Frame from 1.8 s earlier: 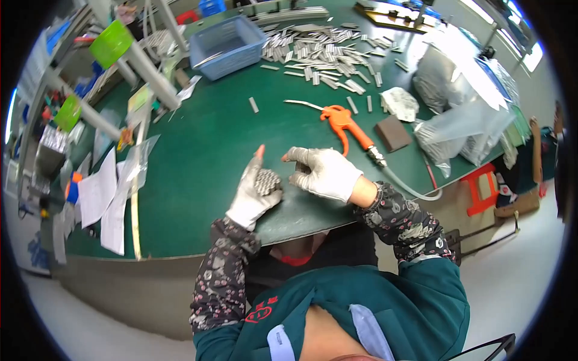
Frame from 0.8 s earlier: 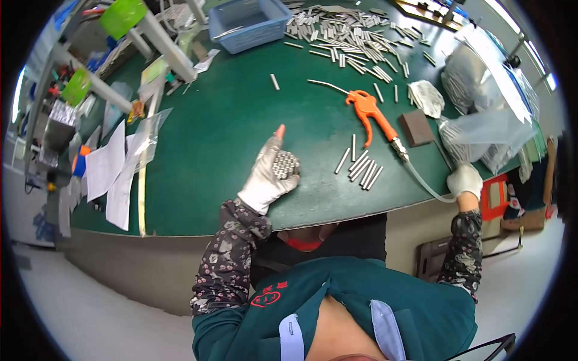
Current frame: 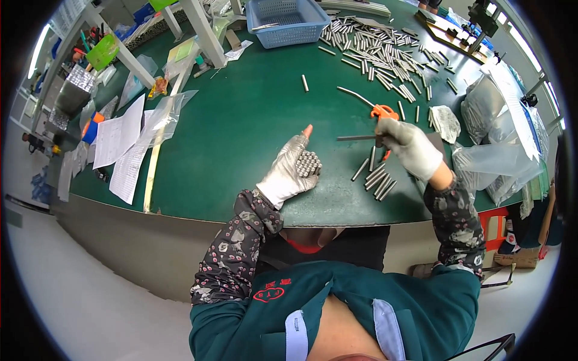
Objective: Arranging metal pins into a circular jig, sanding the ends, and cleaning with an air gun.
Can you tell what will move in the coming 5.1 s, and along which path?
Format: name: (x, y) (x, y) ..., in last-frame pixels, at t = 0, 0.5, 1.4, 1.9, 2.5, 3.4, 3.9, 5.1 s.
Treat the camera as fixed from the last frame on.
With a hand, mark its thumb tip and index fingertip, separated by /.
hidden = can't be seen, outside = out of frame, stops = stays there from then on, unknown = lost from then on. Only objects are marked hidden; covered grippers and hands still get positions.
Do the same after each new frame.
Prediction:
flat metal file with red handle: (376, 137) (320, 156) (334, 128) (340, 129) (347, 128) (346, 134) (330, 159) (320, 159)
left hand: (313, 179)/(306, 128) (315, 182)/(308, 130) (319, 182)/(320, 153) (318, 181)/(320, 151) (319, 180)/(321, 150) (315, 184)/(319, 160) (314, 182)/(317, 165) (315, 181)/(316, 150)
right hand: (384, 140)/(379, 135) (321, 157)/(339, 146) (332, 128)/(345, 118) (339, 126)/(351, 119) (347, 125)/(359, 118) (345, 133)/(355, 125) (332, 160)/(340, 150) (324, 155)/(336, 143)

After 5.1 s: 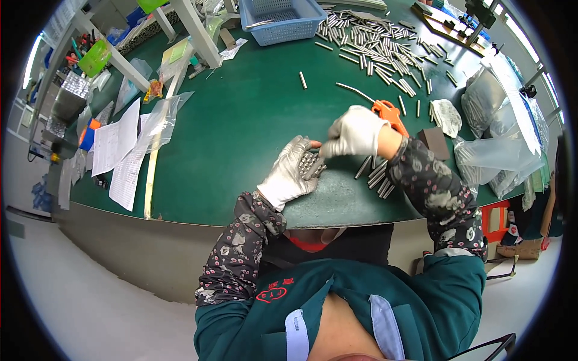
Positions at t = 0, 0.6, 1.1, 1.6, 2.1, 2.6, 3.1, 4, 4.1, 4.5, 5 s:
flat metal file with red handle: (322, 159) (322, 152) (306, 178) (304, 180) (306, 176) (306, 179) (306, 175) (326, 162) (329, 160) (339, 174) (320, 170)
left hand: (317, 180)/(318, 148) (312, 179)/(316, 146) (320, 177)/(317, 146) (316, 174)/(314, 144) (320, 181)/(316, 146) (306, 143)/(304, 139) (322, 176)/(328, 147) (317, 190)/(320, 161) (316, 183)/(320, 166) (318, 182)/(322, 163) (318, 180)/(321, 156)
right hand: (326, 154)/(338, 141) (319, 163)/(317, 151) (317, 165)/(318, 161) (318, 164)/(319, 160) (324, 161)/(324, 155) (320, 165)/(321, 161) (325, 159)/(327, 155) (326, 162)/(346, 152) (332, 159)/(353, 154) (339, 179)/(344, 178) (324, 172)/(329, 172)

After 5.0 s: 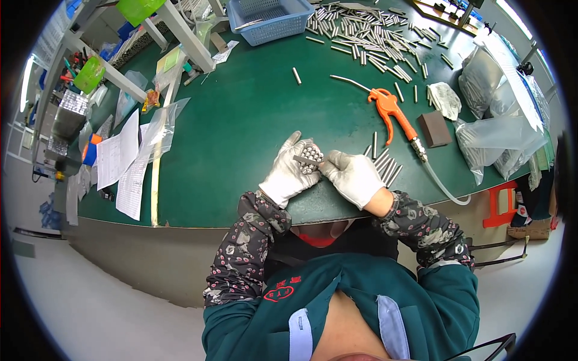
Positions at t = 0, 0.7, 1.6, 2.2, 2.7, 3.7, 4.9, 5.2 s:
flat metal file with red handle: (321, 164) (346, 139) (323, 150) (320, 146) (319, 149) (343, 125) (311, 149) (307, 149)
left hand: (319, 175)/(320, 151) (320, 175)/(320, 150) (318, 174)/(313, 142) (314, 175)/(304, 125) (311, 174)/(303, 124) (312, 175)/(306, 126) (315, 176)/(299, 119) (316, 188)/(312, 153)
right hand: (324, 166)/(330, 166) (346, 140)/(351, 141) (326, 149)/(334, 140) (321, 146)/(329, 136) (320, 148)/(330, 138) (343, 130)/(354, 125) (302, 165)/(303, 151) (300, 163)/(296, 147)

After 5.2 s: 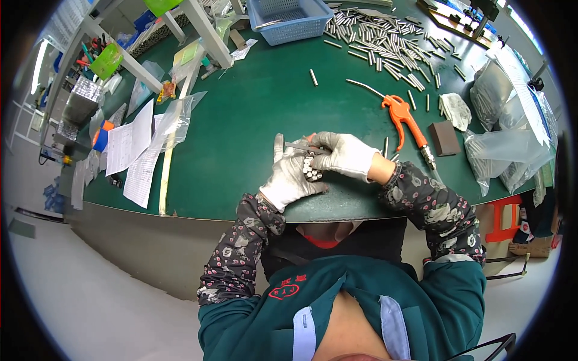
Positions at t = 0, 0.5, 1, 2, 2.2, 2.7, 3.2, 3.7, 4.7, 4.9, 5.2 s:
bundle of metal pins: (312, 167) (312, 164) (317, 163) (310, 165) (307, 163) (308, 157) (304, 158) stops
flat metal file with red handle: (319, 150) (316, 150) (330, 154) (325, 142) (323, 142) (325, 137) (316, 143) (318, 140) (323, 138) (313, 149) (320, 155)
left hand: (324, 189)/(323, 154) (328, 180)/(326, 153) (320, 180)/(317, 152) (321, 182)/(316, 147) (317, 178)/(310, 146) (320, 170)/(312, 139) (320, 169)/(308, 134) (321, 166)/(297, 119) (314, 160)/(308, 143) (317, 166)/(307, 141) (314, 159)/(308, 143)
right hand: (311, 163)/(308, 147) (311, 160)/(313, 146) (341, 166)/(337, 162) (314, 166)/(316, 158) (311, 162)/(312, 154) (319, 158)/(315, 151) (308, 166)/(304, 151) (314, 161)/(307, 143) (324, 138)/(329, 133) (315, 148)/(318, 143) (321, 156)/(325, 149)

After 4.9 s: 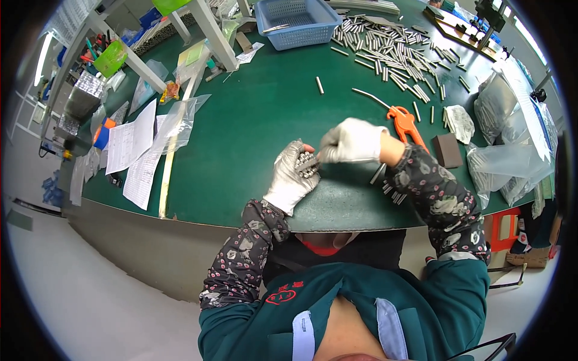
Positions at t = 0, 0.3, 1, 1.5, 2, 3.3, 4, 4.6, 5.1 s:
flat metal file with red handle: (320, 159) (325, 164) (351, 130) (406, 140) (420, 149) stops
brown sanding block: (447, 151) (447, 151) (447, 151) (447, 151) hidden (349, 133) (322, 159) (347, 119) (353, 122)
left hand: (322, 175)/(313, 150) (319, 168)/(314, 152) (319, 168)/(314, 150) (320, 168)/(315, 152) (312, 174)/(307, 153) (307, 145)/(313, 145) (323, 174)/(304, 128) (319, 174)/(302, 130) (323, 174)/(307, 129)
right hand: (322, 157)/(324, 152) (327, 166)/(331, 159) (349, 133)/(353, 131) (407, 139)/(407, 135) (439, 135)/(450, 123) (355, 154)/(350, 126) (332, 180)/(316, 154) (348, 135)/(343, 111) (355, 138)/(352, 116)

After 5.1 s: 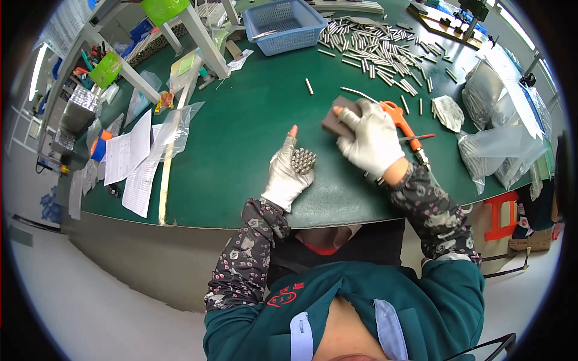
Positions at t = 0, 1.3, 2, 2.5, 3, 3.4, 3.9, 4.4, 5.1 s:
bundle of metal pins: (303, 161) (297, 163) (297, 165) (300, 161) (297, 160) (297, 161) (291, 170) stops
brown sanding block: (342, 118) (335, 139) stops
single metal pin: hidden hidden (312, 167) (362, 182) (406, 195) (410, 192) stops
left hand: (317, 172)/(299, 129) (314, 177)/(298, 132) (319, 178)/(308, 139) (313, 169)/(308, 143) (311, 171)/(305, 140) (311, 173)/(304, 139) (307, 183)/(293, 150) (310, 185)/(304, 160) (308, 179)/(297, 148)
right hand: (345, 133)/(340, 112) (312, 170)/(315, 164) (322, 164)/(324, 164) (408, 168)/(409, 167) (413, 173)/(413, 173) (333, 175)/(330, 161) (301, 180)/(297, 162) (301, 178)/(298, 156) (303, 172)/(299, 156)

